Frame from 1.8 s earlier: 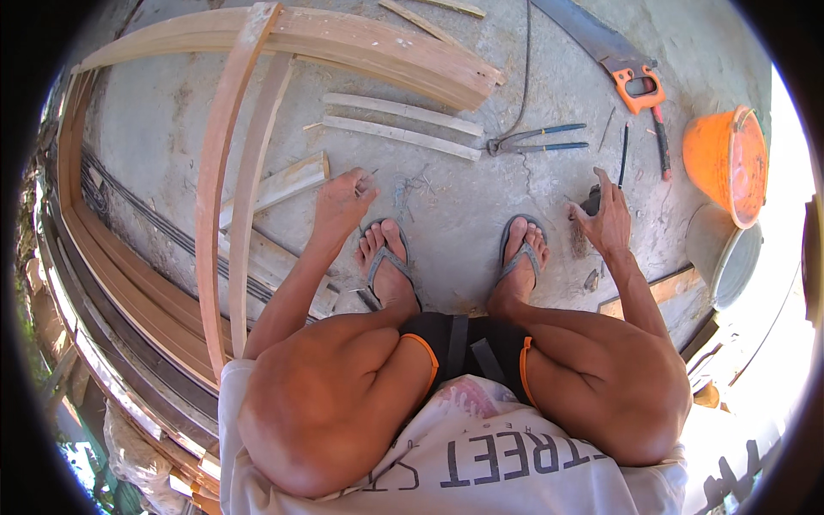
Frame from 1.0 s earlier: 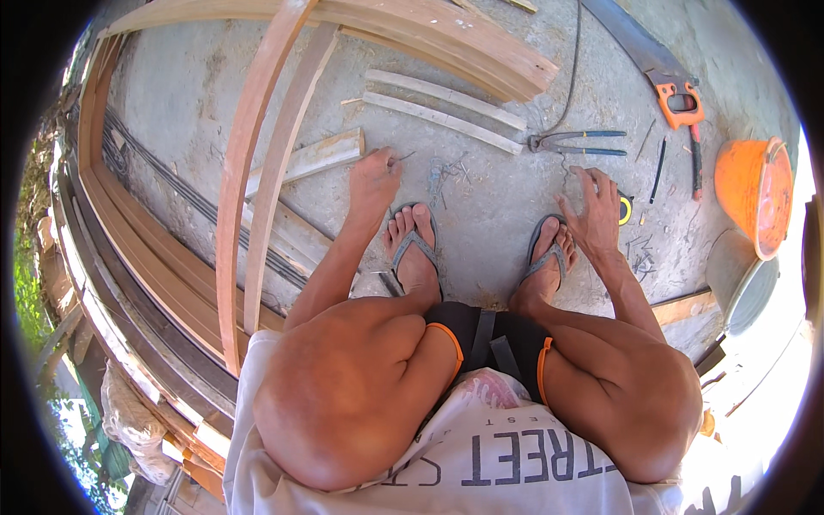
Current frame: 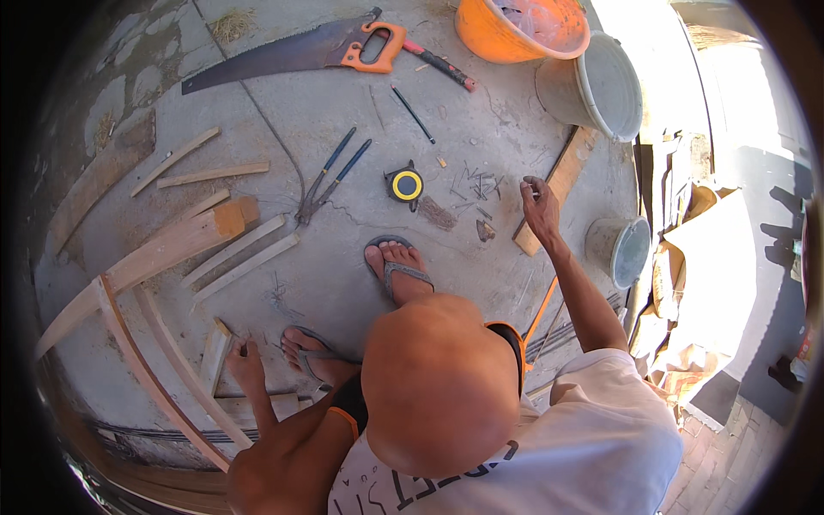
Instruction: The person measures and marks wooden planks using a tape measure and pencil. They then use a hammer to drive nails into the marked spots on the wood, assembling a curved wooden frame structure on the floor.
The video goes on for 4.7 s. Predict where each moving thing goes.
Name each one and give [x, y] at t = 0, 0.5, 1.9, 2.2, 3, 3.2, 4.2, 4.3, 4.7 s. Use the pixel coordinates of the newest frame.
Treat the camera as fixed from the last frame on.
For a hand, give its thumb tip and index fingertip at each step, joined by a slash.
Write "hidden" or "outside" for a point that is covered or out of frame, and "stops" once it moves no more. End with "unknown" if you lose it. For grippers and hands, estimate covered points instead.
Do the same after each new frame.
hammer with pink handle: [425, 54] [418, 55] [263, 304] [263, 306] [264, 292] [266, 294] [255, 302] [260, 299] [264, 291]
metal nail: [255, 346] [256, 365] [251, 293] [253, 289] [253, 287] [253, 291] [254, 288] [254, 290] [260, 287]
left hand: [251, 338]/[247, 335] [257, 367]/[257, 367] [249, 298]/[253, 299] [253, 297]/[254, 298] stops
right hand: [523, 183]/[526, 178] [435, 64]/[446, 53] [325, 273]/[335, 262] [317, 279]/[325, 267] [309, 270]/[311, 254] [310, 273]/[310, 256] [298, 284]/[302, 267] [301, 281]/[304, 264] [306, 278]/[312, 262]

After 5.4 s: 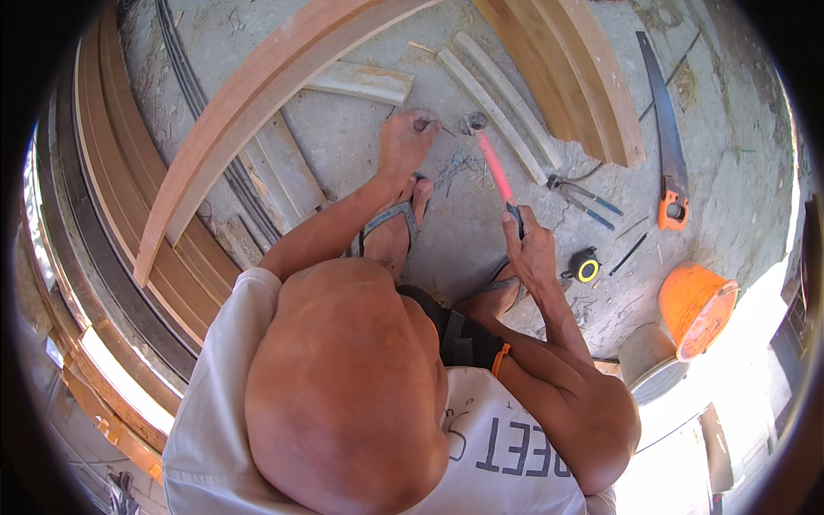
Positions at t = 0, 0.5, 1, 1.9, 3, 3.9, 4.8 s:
hammer with pink handle: [500, 178] [497, 174] [496, 177] [511, 216] [527, 234] [525, 231] [536, 218]
metal nail: [448, 130] [450, 132] [446, 129] [448, 132] [427, 122] [479, 100] [483, 98]
left hand: [436, 125]/[434, 123] [438, 128]/[435, 125] [438, 127]/[435, 126] [437, 131]/[435, 128] [433, 127]/[435, 121] [483, 105]/[485, 97] [482, 101]/[484, 94]
right hand: [505, 217]/[511, 212] [504, 212]/[513, 211] [506, 214]/[515, 211] [518, 249]/[531, 240] [521, 163]/[524, 145] [529, 227]/[543, 217] [532, 238]/[533, 241]

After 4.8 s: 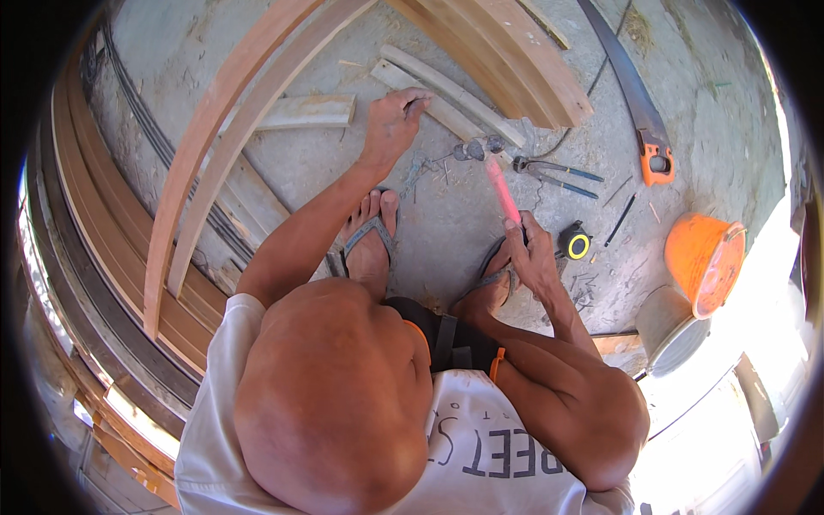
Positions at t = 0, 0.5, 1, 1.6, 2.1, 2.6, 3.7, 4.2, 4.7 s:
hammer with pink handle: [507, 203] [489, 153] [482, 140] [487, 138] [489, 235] [492, 225] [488, 225] stops
white painted wooden slat: [456, 93] [456, 93] [456, 93] [456, 93] [456, 93] [456, 93] [456, 93] [453, 92] [420, 132]
short wide whitish board: [303, 112] [303, 112] [303, 112] [303, 112] [303, 112] [302, 99] [306, 87] stops
metal nail: [426, 98] [432, 102] [432, 100] [434, 98] [315, 160] [325, 134] [357, 188] [350, 174] [339, 174]
left hand: [426, 102]/[427, 94] [428, 105]/[432, 96] [428, 106]/[432, 98] [422, 102]/[425, 88] [322, 161]/[320, 157] [336, 134]/[331, 122] [358, 197]/[351, 199] [345, 183]/[344, 179] [338, 178]/[341, 174]
right hand: [508, 225]/[512, 227] [495, 183]/[503, 181] [488, 169]/[504, 169] [491, 166]/[506, 173] [498, 249]/[509, 235] [505, 239]/[511, 221] [499, 242]/[503, 219] [507, 146]/[520, 132] [486, 182]/[487, 178]

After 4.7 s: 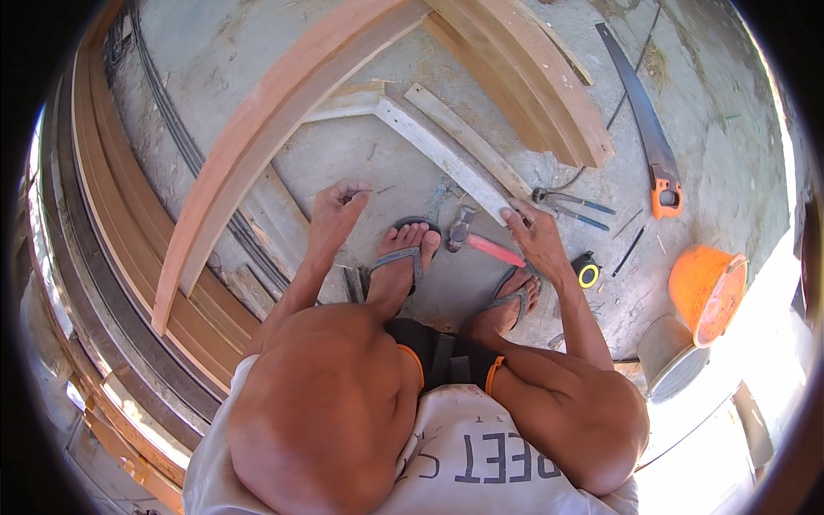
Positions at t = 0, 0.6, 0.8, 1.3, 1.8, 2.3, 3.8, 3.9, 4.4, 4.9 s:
hammer with pink handle: [502, 254] [502, 254] [502, 254] [504, 252] [500, 239] [483, 206] [432, 161] [439, 163] [439, 145] [450, 140]
white painted wooden slat: [447, 157] [404, 162] [391, 157] stops
metal nail: [364, 191] [369, 163] [368, 150] [382, 151] [382, 150] [376, 147] [360, 140] [360, 140] [363, 141] [369, 140]
left hand: [364, 195]/[366, 191] [377, 164]/[377, 153] [376, 153]/[374, 145] [383, 155]/[384, 147] [380, 152]/[382, 146] [375, 151]/[378, 145] [359, 156]/[365, 139] [359, 156]/[365, 139] [358, 157]/[366, 141] [366, 157]/[368, 141]
right hand: [506, 211]/[506, 206] [471, 185]/[471, 182] [473, 189]/[476, 177] [517, 267]/[521, 251] [508, 263]/[512, 259] [492, 235]/[496, 232] [443, 191]/[459, 189] [443, 193]/[458, 192] [447, 177]/[459, 189] [454, 166]/[467, 190]

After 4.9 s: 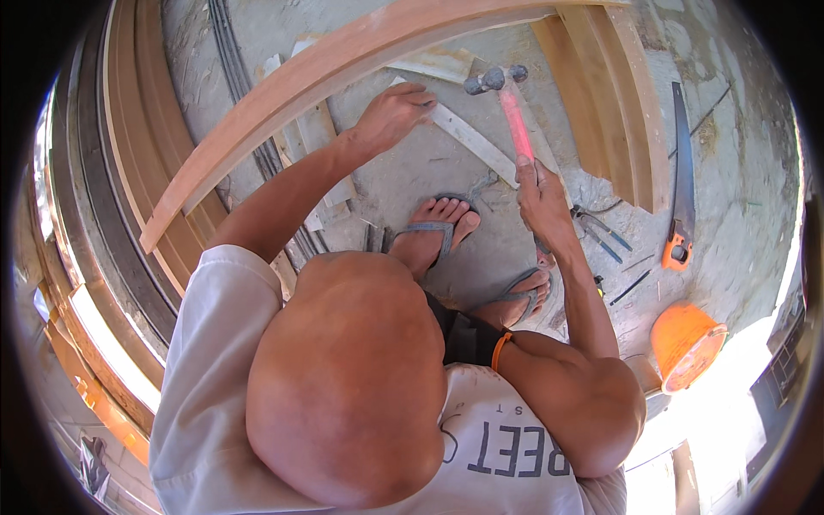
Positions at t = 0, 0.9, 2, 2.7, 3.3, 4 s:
hammer with pink handle: [520, 136] [495, 152] [554, 285] [541, 278] [553, 268] [547, 272]
white painted wooden slat: [462, 131] [462, 131] [471, 143] [557, 142] [551, 123] [551, 123]
metal nail: [431, 107] [436, 104] hidden hidden [378, 170] hidden
left hand: [424, 123]/[431, 107] [426, 122]/[432, 107] [419, 118]/[441, 105] [526, 96]/[545, 94] [388, 172]/[384, 163] [468, 220]/[471, 207]
right hand: [517, 162]/[518, 187] [501, 184]/[515, 189] [545, 301]/[556, 304] [541, 297]/[552, 298] [555, 290]/[566, 284] [548, 288]/[559, 282]

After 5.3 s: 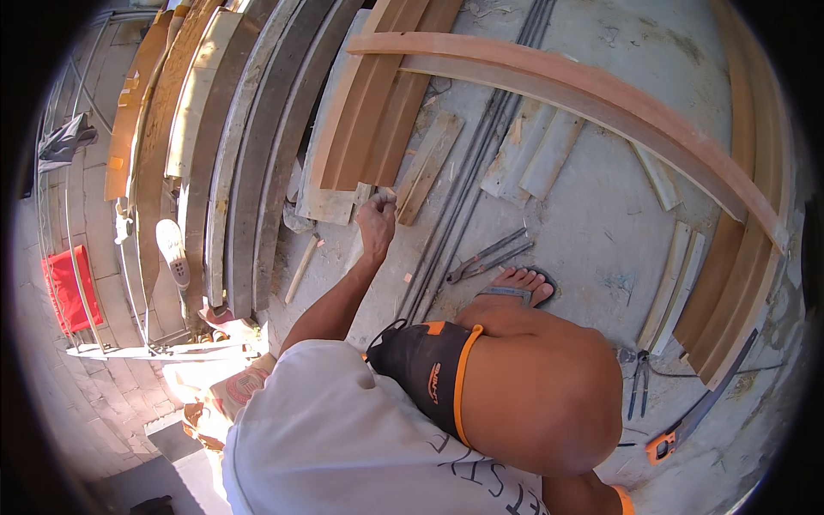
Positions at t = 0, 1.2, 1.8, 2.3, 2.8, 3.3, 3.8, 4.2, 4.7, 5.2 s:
hammer with pink handle: hidden [501, 180] [466, 160] [451, 161] [454, 150] [447, 154] [565, 202] [699, 325] [685, 341] [698, 350]
metal nail: hidden [420, 157] [432, 151] [429, 152] [422, 151] hidden hidden hidden hidden [608, 236]
left hand: [392, 203]/[392, 197] [422, 157]/[425, 156] [426, 153]/[427, 151] [429, 154]/[429, 155] [433, 160]/[426, 156] [438, 189]/[432, 179] [430, 188]/[422, 177] [430, 190]/[415, 172] [475, 203]/[467, 182] [603, 229]/[607, 219]
right hand: [591, 414]/[595, 415] [515, 217]/[524, 219] [477, 184]/[491, 188] [466, 181]/[485, 183] [464, 177]/[482, 181] [460, 179]/[480, 182] [571, 240]/[599, 241] [686, 376]/[695, 383] [677, 389]/[686, 389] [684, 399]/[690, 405]

